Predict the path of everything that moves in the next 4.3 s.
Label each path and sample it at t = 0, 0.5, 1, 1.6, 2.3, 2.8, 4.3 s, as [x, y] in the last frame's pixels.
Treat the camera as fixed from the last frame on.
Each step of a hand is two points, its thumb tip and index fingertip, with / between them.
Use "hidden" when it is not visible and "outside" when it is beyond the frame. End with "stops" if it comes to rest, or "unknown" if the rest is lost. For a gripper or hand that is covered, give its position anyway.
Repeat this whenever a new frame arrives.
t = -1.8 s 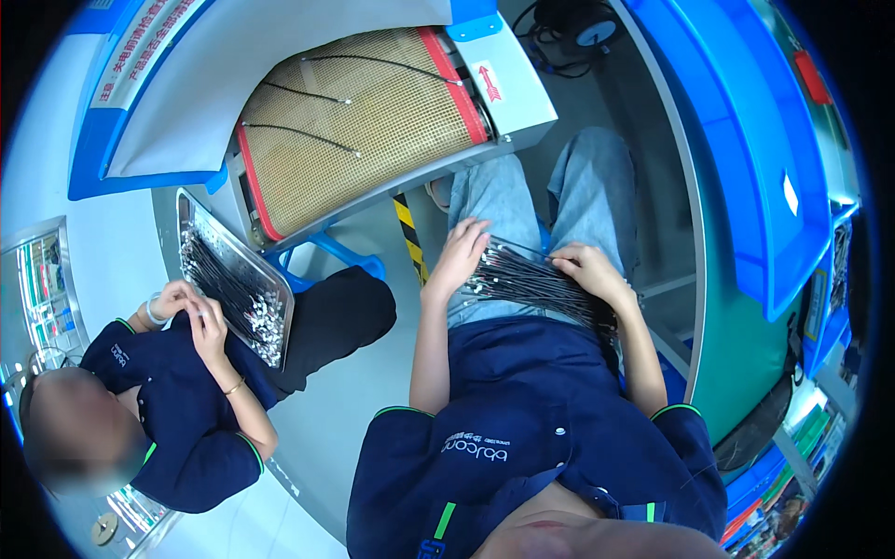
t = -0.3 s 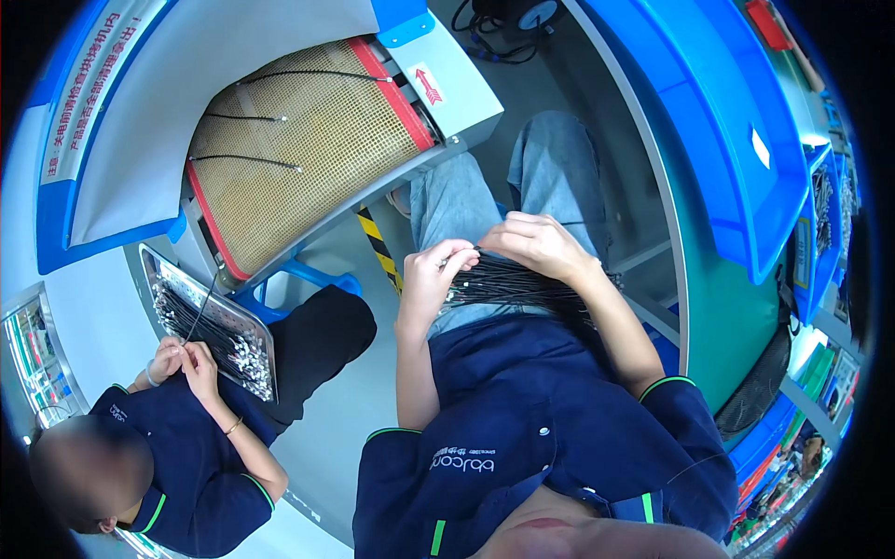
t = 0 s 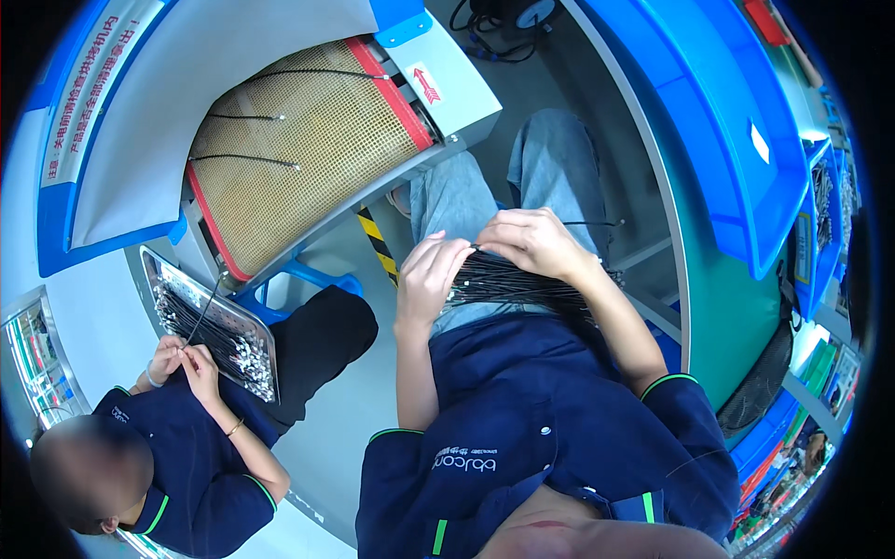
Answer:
black cable with metal ends: [548, 228] [550, 232] [527, 226] [473, 218] [469, 221] [467, 227] [462, 246]
left hand: [468, 250]/[462, 244] [467, 254]/[465, 246] [440, 253]/[436, 249] [374, 265]/[370, 261] [366, 275]/[362, 272] unknown
right hand: [488, 249]/[485, 240] [486, 250]/[485, 241] [506, 238]/[501, 228] [557, 207]/[556, 194] [555, 205]/[556, 193] [564, 215]/[555, 203] [553, 236]/[558, 227]

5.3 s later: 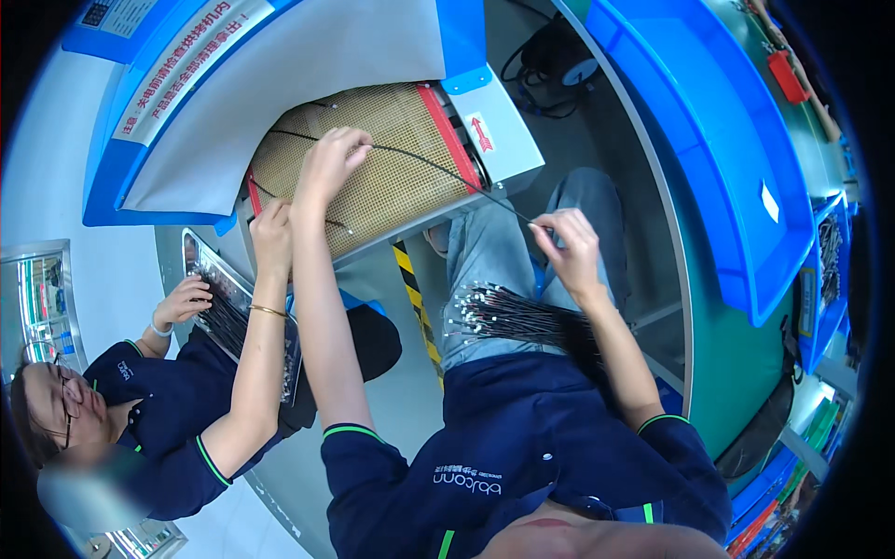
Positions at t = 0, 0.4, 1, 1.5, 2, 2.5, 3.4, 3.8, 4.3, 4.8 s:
black cable with metal ends: [445, 169] [400, 152] [397, 133] stops
black cable with metal ends: hidden hidden hidden hidden hidden hidden [576, 295] [573, 285] [569, 281] [562, 279]
left hand: [367, 149]/[365, 142] [338, 128]/[335, 123] [285, 160]/[278, 148] outside outside [435, 295]/[436, 284] [495, 308]/[500, 304] [502, 308]/[502, 302] [500, 298]/[499, 288] [494, 300]/[496, 292]
right hand: [535, 228]/[541, 224] [470, 202]/[474, 195] [481, 227]/[484, 209] [542, 304]/[542, 297] [546, 316]/[552, 303] [554, 316]/[560, 307] [537, 306]/[531, 295] [523, 306]/[520, 297] [520, 300]/[520, 291] [522, 294]/[521, 289]

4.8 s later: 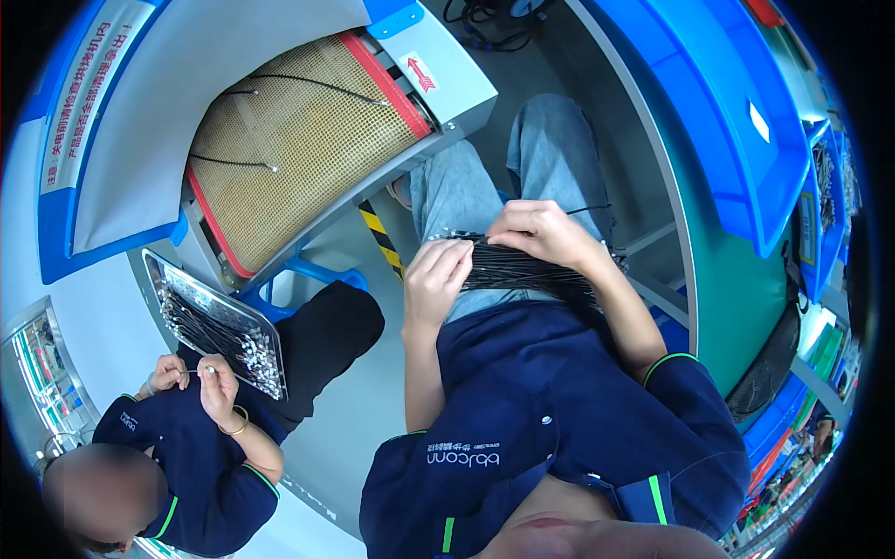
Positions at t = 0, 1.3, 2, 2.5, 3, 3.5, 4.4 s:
black cable with metal ends: [538, 218] [473, 217] [488, 201] [483, 203] [461, 211] [461, 213] [466, 219]
left hand: [467, 252]/[466, 244] [375, 269]/[371, 267] [391, 250]/[387, 247] [386, 254]/[382, 250] [371, 263]/[366, 260] [364, 268]/[360, 265] [367, 272]/[363, 269]
right hand: [495, 242]/[494, 235] [560, 209]/[556, 195] [570, 166]/[561, 169] [555, 189]/[552, 184] [533, 196]/[534, 193] [541, 205]/[537, 192] [549, 210]/[550, 199]

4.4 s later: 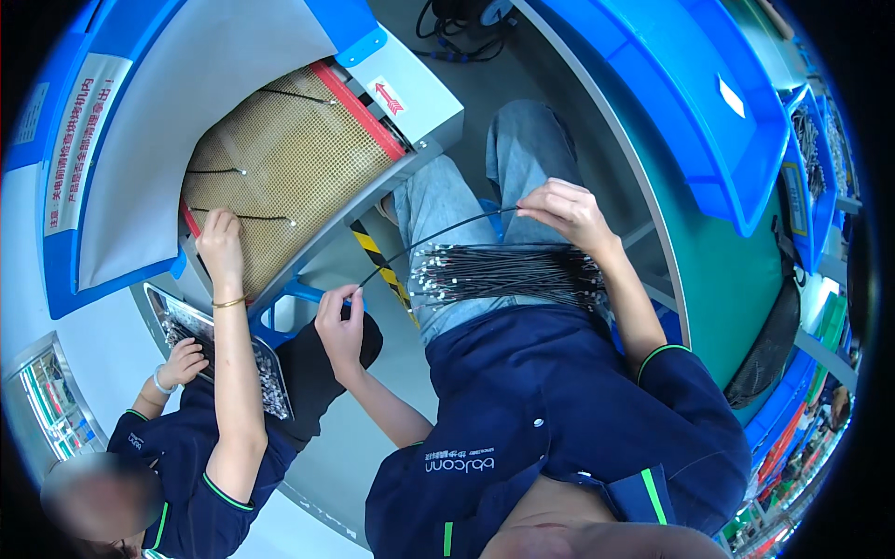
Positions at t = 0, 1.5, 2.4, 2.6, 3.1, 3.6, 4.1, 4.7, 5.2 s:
black cable with metal ends: [439, 233] [337, 184] [311, 128] stops
black cable with metal ends: hidden hidden hidden hidden [515, 234] [539, 220] [529, 230] [529, 224] [521, 221]
left hand: [356, 292]/[352, 290] [269, 208]/[266, 205] [246, 157]/[237, 138] [361, 214]/[358, 197] [434, 259]/[437, 252] [458, 255]/[458, 251] [465, 258]/[462, 252] [457, 251]/[454, 243] [444, 253]/[440, 248]
right hand: [524, 215]/[523, 205] [457, 192]/[457, 183] [489, 222]/[491, 209] [520, 251]/[525, 245] [517, 240]/[516, 231] [484, 256]/[478, 247] [478, 249]/[475, 241] [474, 246]/[475, 234] [463, 250]/[464, 240]

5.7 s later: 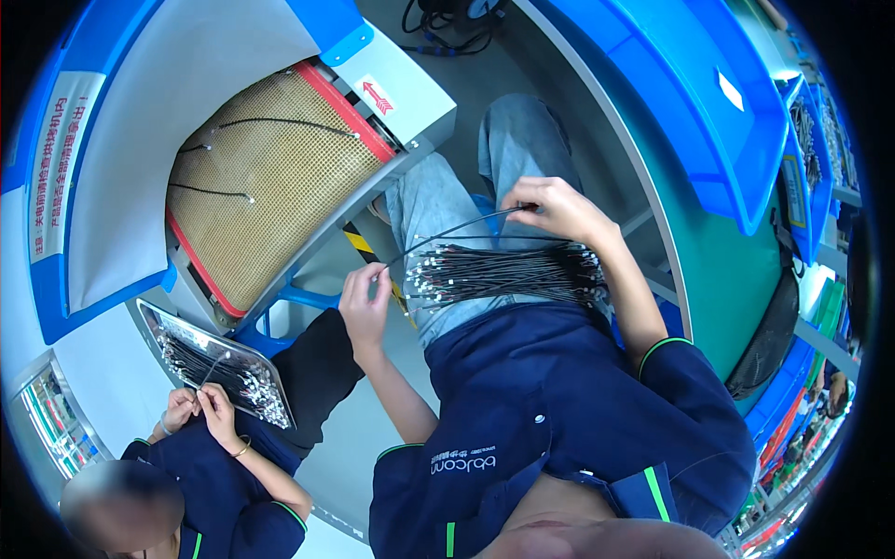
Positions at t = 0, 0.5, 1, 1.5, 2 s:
black cable with metal ends: [461, 225] [433, 228] [429, 232] [430, 242] [431, 247]
left hand: [384, 272]/[379, 267] [353, 288]/[348, 285] [346, 294]/[341, 291] [347, 300]/[341, 298] [346, 303]/[339, 300]
right hand: [512, 217]/[505, 209] [520, 204]/[515, 195] [517, 206]/[514, 195] [518, 213]/[519, 203] [521, 223]/[525, 212]

